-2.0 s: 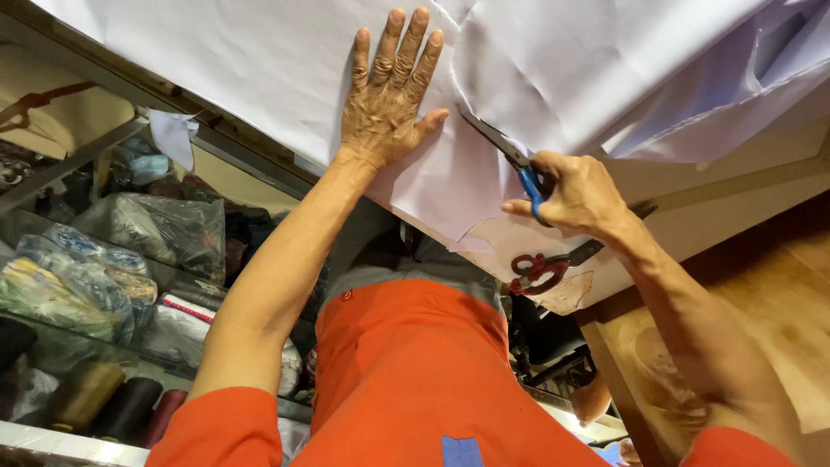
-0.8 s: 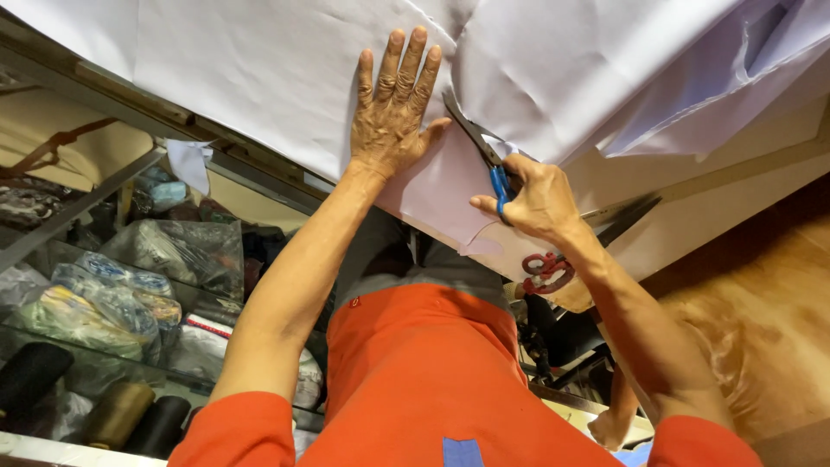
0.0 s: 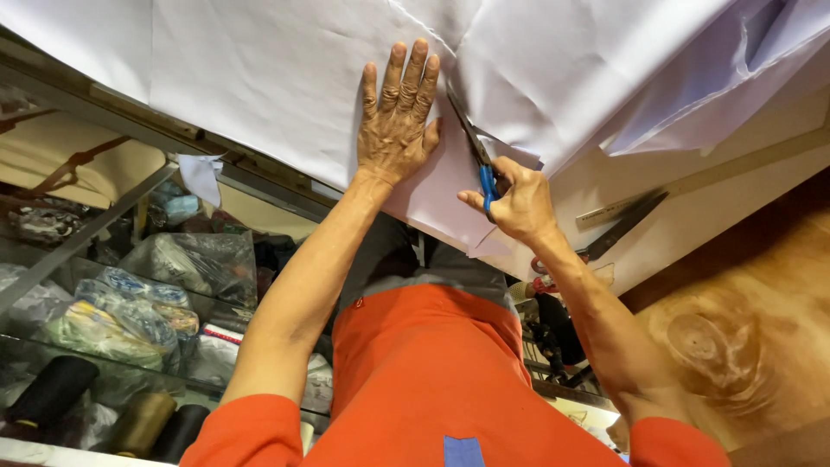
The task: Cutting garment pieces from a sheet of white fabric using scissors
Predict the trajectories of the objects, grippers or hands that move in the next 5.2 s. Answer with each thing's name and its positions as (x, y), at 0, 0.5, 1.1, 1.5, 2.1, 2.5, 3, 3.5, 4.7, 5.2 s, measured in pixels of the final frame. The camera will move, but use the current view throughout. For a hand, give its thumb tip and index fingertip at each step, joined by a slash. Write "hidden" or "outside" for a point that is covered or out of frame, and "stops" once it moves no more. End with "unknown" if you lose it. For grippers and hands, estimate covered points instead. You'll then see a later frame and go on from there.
blue-handled scissors: (479, 152) (467, 148) (458, 139) (451, 133) (434, 122) (428, 115) (428, 108) (434, 103) (472, 70) (473, 68)
left hand: (443, 115)/(434, 61) (431, 112)/(433, 59) (424, 95)/(435, 56) (419, 94)/(434, 57) (408, 91)/(434, 56) (406, 82)/(432, 54) (418, 91)/(431, 54) (423, 102)/(430, 54) (415, 97)/(413, 67) (403, 82)/(387, 30)
right hand: (459, 195)/(500, 193) (441, 188)/(472, 182) (429, 179)/(459, 177) (417, 172)/(449, 166) (392, 154)/(432, 173) (382, 146)/(410, 160) (381, 135)/(405, 151) (389, 133)/(410, 142) (485, 139)/(493, 112) (481, 134)/(485, 108)

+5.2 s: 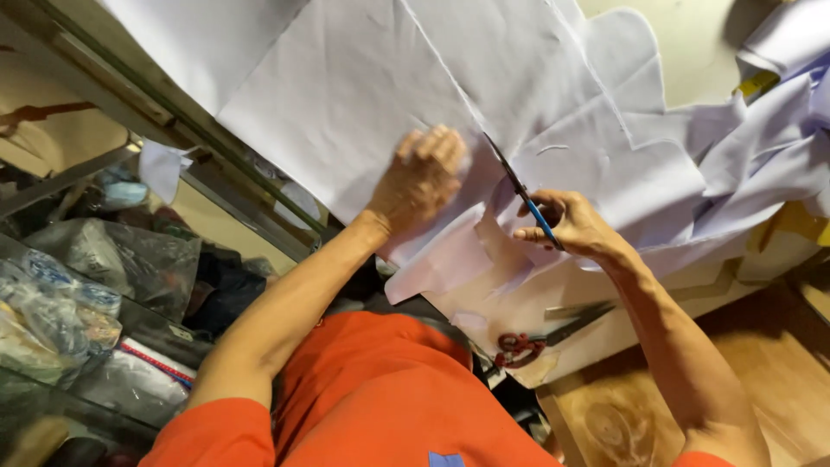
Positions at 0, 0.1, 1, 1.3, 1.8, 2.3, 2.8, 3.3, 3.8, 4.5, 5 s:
blue-handled scissors: (520, 188) (518, 185) (502, 164) (497, 153) (489, 143) (482, 129) (471, 112) (460, 97) (453, 86) (434, 56) (427, 48)
left hand: (462, 179)/(469, 142) (443, 151)/(438, 106) (437, 134)/(406, 80) (440, 134)/(406, 79) (437, 134)/(407, 76) (437, 134)/(407, 77) (431, 132)/(406, 79) (429, 132)/(404, 78) (426, 125)/(403, 74) (398, 84)/(385, 35) (368, 51)/outside
right hand: (516, 240)/(519, 218) (516, 234)/(516, 210) (494, 212)/(510, 202) (489, 199)/(491, 176) (482, 196)/(489, 172) (474, 183)/(484, 162) (462, 168)/(470, 145) (450, 153)/(461, 134) (442, 140)/(456, 123) (420, 116)/(430, 94) (419, 110)/(444, 94)

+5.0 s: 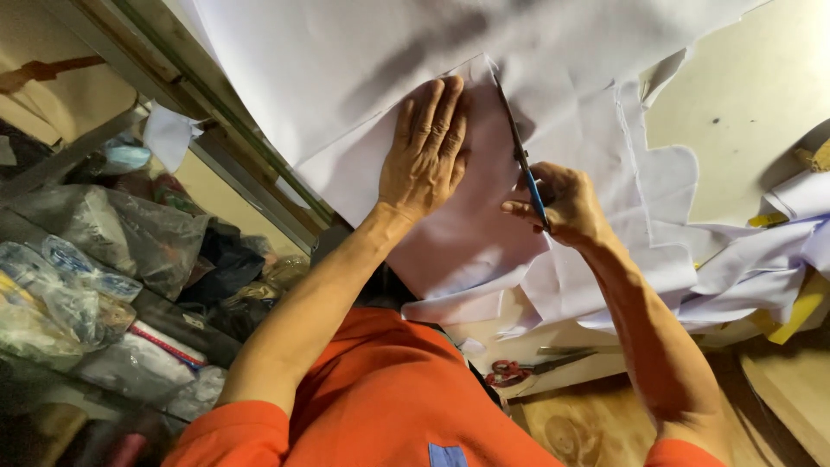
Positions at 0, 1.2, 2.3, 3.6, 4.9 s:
blue-handled scissors: (521, 154) (511, 134) (505, 109) (366, 283) (244, 218)
large white fabric sheet: (383, 32) (383, 32) (383, 32) (295, 32) outside
left hand: (468, 148)/(468, 98) (460, 145)/(463, 96) (466, 144)/(469, 95) (286, 120)/(272, 123) (288, 160)/(274, 157)
right hand: (502, 209)/(526, 198) (492, 189)/(506, 170) (489, 167)/(501, 138) (335, 326)/(345, 300) (187, 236)/(214, 220)

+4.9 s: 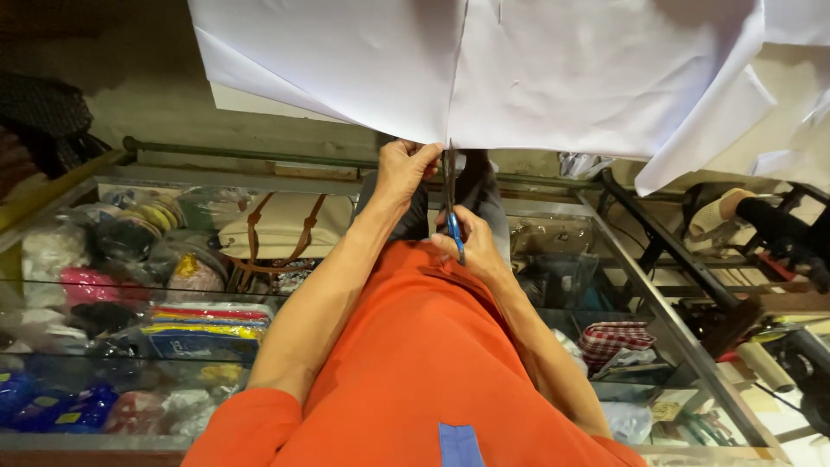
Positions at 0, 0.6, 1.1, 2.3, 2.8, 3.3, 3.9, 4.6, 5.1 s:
blue-handled scissors: (450, 205) (449, 209) (448, 206) (446, 174) (446, 163) (448, 149) (452, 135) (454, 120) (457, 104)
large white fabric sheet: (337, 54) (336, 49) (336, 49) (337, 44) (334, 41) (333, 35) (331, 31) stops
right hand: (429, 240)/(436, 221) (425, 251)/(433, 231) (427, 241)/(435, 224) (418, 210)/(428, 200) (418, 202)/(428, 193) (422, 190)/(432, 183) (423, 179)/(434, 172) (426, 167)/(434, 157) (425, 148)/(435, 141)

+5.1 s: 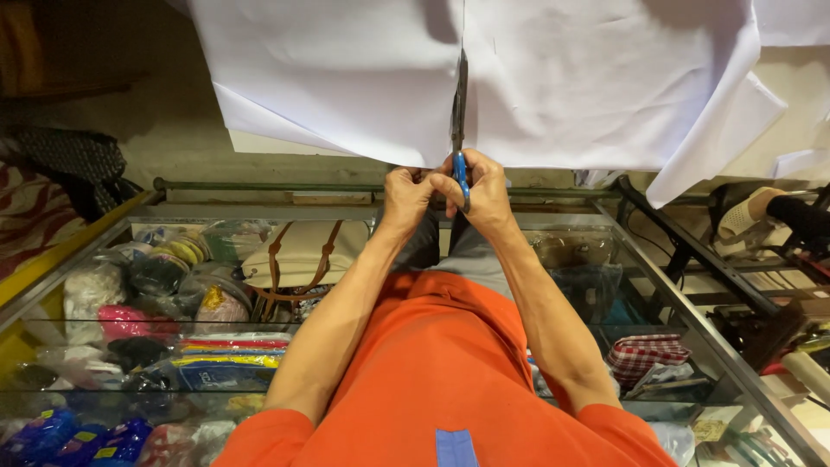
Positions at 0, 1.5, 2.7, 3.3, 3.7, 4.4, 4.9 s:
blue-handled scissors: (458, 132) (464, 71) (464, 31) (466, 10) outside (524, 150) (527, 191)
large white fabric sheet: (337, 67) (334, 64) (331, 66) (329, 61) (327, 61) outside outside
left hand: (442, 174)/(438, 177) (445, 170)/(443, 180) (443, 169)/(434, 191) (442, 169)/(427, 193) (442, 170)/(428, 193) outside (369, 67)/(370, 70)
right hand: (430, 177)/(440, 168) (434, 117)/(442, 111) (430, 72)/(450, 80) (433, 49)/(454, 56) (431, 37)/(456, 50) (506, 192)/(506, 185) (505, 224)/(510, 218)

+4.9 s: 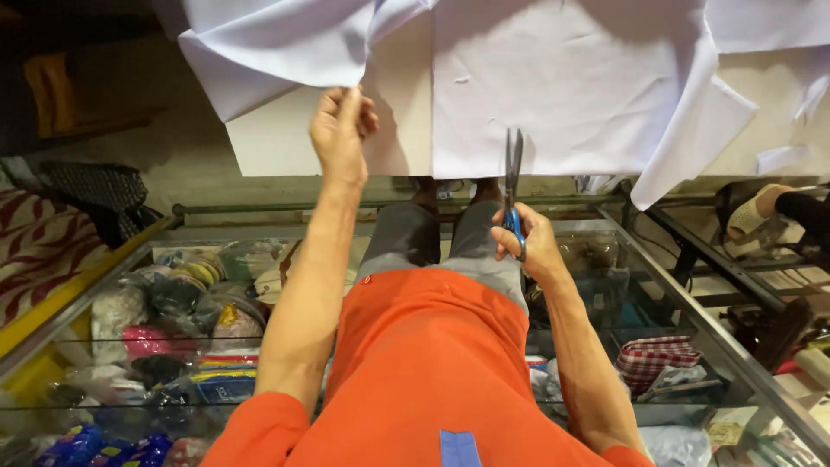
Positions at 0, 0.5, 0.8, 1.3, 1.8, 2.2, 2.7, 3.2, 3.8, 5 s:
blue-handled scissors: (511, 197) (658, 153) (652, 118) (655, 125) (629, 167) (612, 196) (592, 212) (531, 231) (479, 177) (496, 155)
large white fabric sheet: (285, 36) outside stops
white fabric garment panel: (564, 80) (564, 80) (564, 80) (586, 89) (616, 105) (606, 110) (586, 119) (599, 115) (585, 115) (593, 119)
left hand: (356, 93)/(357, 95) (416, 124)/(420, 109) (455, 91)/(453, 52) (472, 62)/(452, 60) (532, 114)/(520, 119) (523, 114)/(506, 123) (521, 112)/(505, 123) (526, 121)/(510, 130) (518, 120)/(497, 134) (528, 129)/(504, 139)
right hand: (491, 229)/(497, 224) (608, 158)/(642, 153) (608, 138)/(669, 120) (630, 150)/(699, 126) unknown

